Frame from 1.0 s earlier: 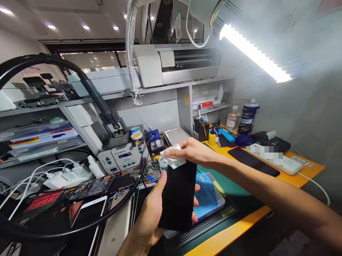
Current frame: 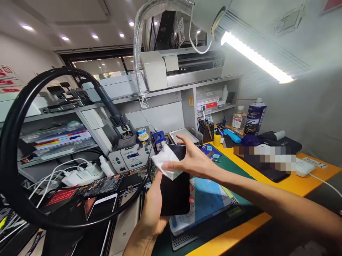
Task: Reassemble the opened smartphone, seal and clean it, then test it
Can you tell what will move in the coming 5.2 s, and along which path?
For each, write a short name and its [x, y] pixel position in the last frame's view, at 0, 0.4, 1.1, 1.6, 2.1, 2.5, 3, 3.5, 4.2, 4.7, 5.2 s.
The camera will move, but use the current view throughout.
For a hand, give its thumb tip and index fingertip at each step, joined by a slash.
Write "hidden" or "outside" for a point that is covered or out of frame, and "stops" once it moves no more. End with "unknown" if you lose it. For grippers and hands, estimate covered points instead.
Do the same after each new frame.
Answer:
black smartphone: [175, 182] [168, 175] [150, 162] [133, 154] [125, 161] [140, 160] [141, 163] [148, 165] [159, 167] [164, 172] [175, 177]
white cleaning wipe: [168, 161] [160, 176] [142, 150] [137, 174] [146, 179] [167, 170] [168, 172] [169, 169] [157, 170] [170, 147] [184, 151]
left hand: [165, 168]/[186, 169] [155, 166]/[170, 159] [134, 157]/[145, 147] [119, 157]/[142, 144] [111, 162]/[134, 146] [125, 160]/[146, 147] [125, 162]/[144, 148] [134, 163]/[154, 150] [146, 163]/[162, 155] [150, 166]/[167, 158] [163, 166]/[183, 168]
right hand: [164, 168]/[175, 135] [157, 175]/[163, 152] [139, 166]/[149, 150] [129, 177]/[135, 166] [137, 181]/[139, 179] [159, 168]/[161, 185] [163, 171]/[166, 186] [162, 172]/[169, 172] [156, 169]/[165, 165] [166, 149]/[174, 166] [181, 153]/[184, 161]

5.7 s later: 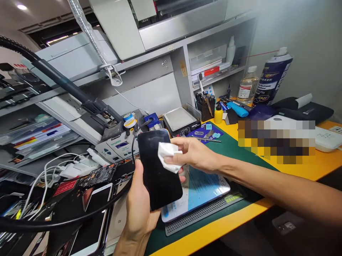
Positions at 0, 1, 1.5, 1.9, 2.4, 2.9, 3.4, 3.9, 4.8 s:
black smartphone: [160, 169] [143, 165] [136, 167] [138, 168] [142, 170] [163, 173] [174, 181] stops
white cleaning wipe: [169, 156] [168, 184] [172, 189] [172, 186] [175, 182] [174, 168] [175, 154] [171, 141] [178, 145]
left hand: [143, 158]/[164, 152] [123, 160]/[147, 147] [114, 164]/[142, 150] [119, 165]/[146, 150] [122, 163]/[142, 149] [148, 162]/[169, 153] [157, 164]/[190, 169] [158, 167]/[188, 171] [157, 164]/[188, 167]
right hand: [165, 162]/[164, 155] [166, 200]/[168, 196] [167, 199]/[173, 202] [160, 179]/[166, 200] [162, 181]/[172, 191] [171, 167]/[170, 140] [172, 157]/[175, 150] [164, 144]/[172, 153] [178, 150]/[175, 139]

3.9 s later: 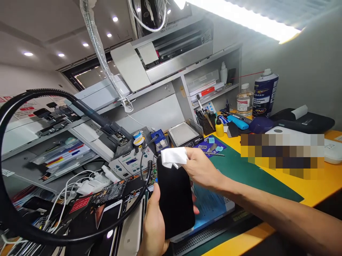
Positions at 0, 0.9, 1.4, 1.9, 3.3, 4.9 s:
black smartphone: [176, 195] [177, 193] [177, 193] [165, 190] [120, 185] outside
white cleaning wipe: [174, 157] [181, 160] [174, 156] [157, 158] hidden hidden
left hand: [163, 182]/[190, 185] [162, 179]/[190, 181] [163, 178]/[190, 183] [145, 177]/[170, 169] [103, 182]/[125, 169] outside
right hand: [167, 161]/[175, 169] [180, 165]/[178, 155] [167, 164]/[176, 172] [157, 157]/[163, 161] [138, 247]/[159, 234] outside

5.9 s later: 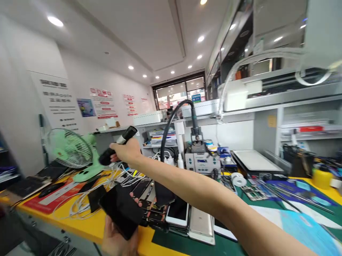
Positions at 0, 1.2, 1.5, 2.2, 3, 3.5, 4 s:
black smartphone: [122, 210] [257, 180] [258, 179] [259, 181] [256, 180] [258, 180] [254, 178]
black UV flashlight: [119, 145] outside outside [332, 118] [303, 126] [289, 130] [278, 133]
left hand: [111, 216]/[118, 198] [240, 169]/[268, 174] [241, 170]/[270, 176] [241, 169]/[265, 168] [238, 170]/[262, 167] [238, 169]/[264, 167] [235, 167]/[257, 165]
right hand: [110, 143]/[114, 147] [316, 172]/[323, 159] [318, 169]/[332, 158] [287, 130]/[301, 139] unknown

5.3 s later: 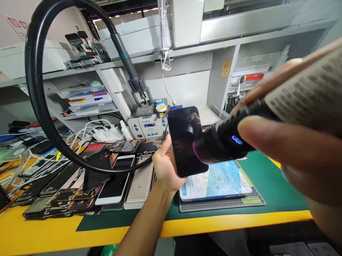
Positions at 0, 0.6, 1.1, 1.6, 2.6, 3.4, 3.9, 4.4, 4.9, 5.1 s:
black smartphone: [188, 142] [214, 146] [213, 145] [170, 133] [167, 137] [156, 136] [162, 140] [164, 140] [175, 143] [185, 147]
black UV flashlight: hidden hidden hidden [220, 150] [211, 155] [211, 155] [211, 155] [211, 155] [212, 155] outside
left hand: [171, 134]/[187, 127] [194, 135]/[222, 128] [196, 132]/[222, 125] [156, 124]/[176, 117] [154, 127]/[173, 122] [145, 128]/[157, 120] [147, 130]/[165, 123] [149, 130]/[171, 123] [163, 133]/[183, 127] [172, 137]/[193, 134]

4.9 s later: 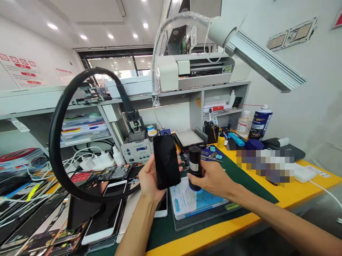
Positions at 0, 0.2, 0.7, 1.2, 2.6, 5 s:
black smartphone: [167, 161] [174, 164] [181, 168] [184, 172] [189, 176] [188, 169]
black UV flashlight: [195, 168] [251, 135] [233, 138] [230, 134] [223, 128] hidden
left hand: [157, 154]/[172, 148] [164, 156]/[179, 153] [170, 160]/[191, 160] [172, 161]/[193, 161] [178, 163]/[199, 165] [179, 163]/[194, 164]
right hand: [190, 173]/[198, 174] [210, 144]/[215, 147] [210, 138]/[212, 136] [211, 133]/[212, 136] [205, 129]/[209, 137] unknown

